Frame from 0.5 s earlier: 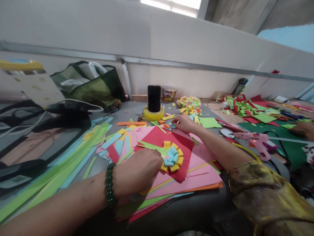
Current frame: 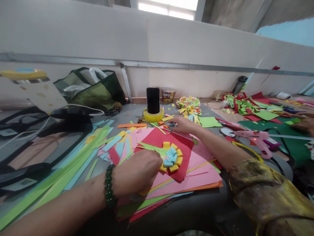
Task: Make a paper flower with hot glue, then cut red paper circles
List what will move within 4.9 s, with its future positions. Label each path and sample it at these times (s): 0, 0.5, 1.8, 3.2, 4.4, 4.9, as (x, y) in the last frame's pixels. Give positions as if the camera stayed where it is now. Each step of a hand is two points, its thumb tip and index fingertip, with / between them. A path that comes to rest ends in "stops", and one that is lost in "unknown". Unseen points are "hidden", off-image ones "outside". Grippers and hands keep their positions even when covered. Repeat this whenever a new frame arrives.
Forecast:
light blue paper petal: (172, 125) (181, 105) (165, 140) (166, 148) stops
left hand: (153, 169)/(154, 175) (154, 167)/(154, 175) (162, 140)/(159, 145) (153, 167)/(159, 164) (152, 163)/(155, 166) (154, 165)/(156, 167)
right hand: (172, 128)/(167, 125) (180, 108)/(177, 106) (165, 137)/(164, 139) (169, 142)/(166, 143) (174, 149)/(167, 155) (173, 149)/(168, 156)

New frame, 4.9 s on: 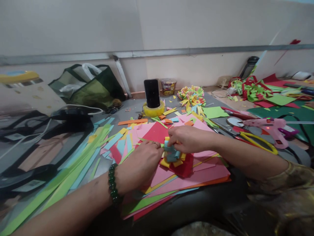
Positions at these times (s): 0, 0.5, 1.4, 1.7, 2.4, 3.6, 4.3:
right hand: (176, 144)/(171, 151) (174, 137)/(169, 140) (169, 143)/(172, 144) (170, 143)/(173, 144) (174, 144)/(167, 151) (171, 141)/(170, 143) (176, 143)/(169, 150)

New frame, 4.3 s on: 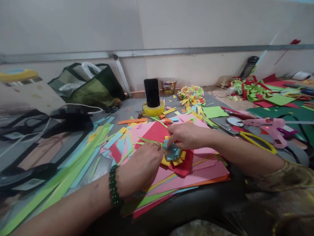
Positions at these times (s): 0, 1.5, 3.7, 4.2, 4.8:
yellow and blue paper flower: (173, 153) (171, 150) (158, 103) (139, 96) (162, 105)
left hand: (154, 161)/(159, 162) (157, 150)/(159, 145) (164, 118)/(159, 115) (146, 108)/(140, 107) (167, 120)/(161, 116)
right hand: (176, 143)/(169, 150) (176, 139)/(180, 139) (216, 65)/(184, 76) (194, 81)/(193, 96) (186, 86)/(174, 90)

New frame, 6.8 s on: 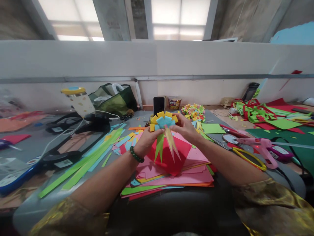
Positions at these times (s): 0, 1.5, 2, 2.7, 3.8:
yellow and blue paper flower: (163, 123) (165, 148) stops
pink hot glue gun: (260, 146) (260, 146) (260, 146) (254, 142) hidden
left hand: (169, 130)/(166, 126) (171, 171)/(166, 173) (180, 186)/(171, 163) (182, 196)/(170, 163) (183, 197)/(169, 169)
right hand: (168, 127)/(169, 116) (179, 114)/(186, 122) (182, 115)/(188, 123) (252, 149)/(258, 154) unknown

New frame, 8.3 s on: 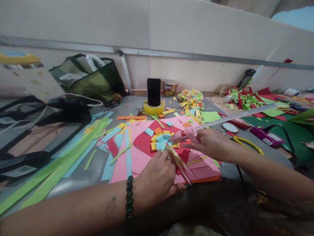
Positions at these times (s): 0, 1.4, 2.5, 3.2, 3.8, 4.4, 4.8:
pink hot glue gun: (187, 136) (223, 119) (261, 134) stops
orange paper petal: (186, 125) (186, 125) (186, 125) (186, 125) (186, 124) (183, 124) (192, 115)
right hand: (181, 144)/(200, 151) (209, 125)/(204, 129) (263, 138)/(269, 144) (190, 123)/(189, 122) (190, 121)/(189, 119) (188, 125)/(185, 120) (194, 117)/(189, 117)

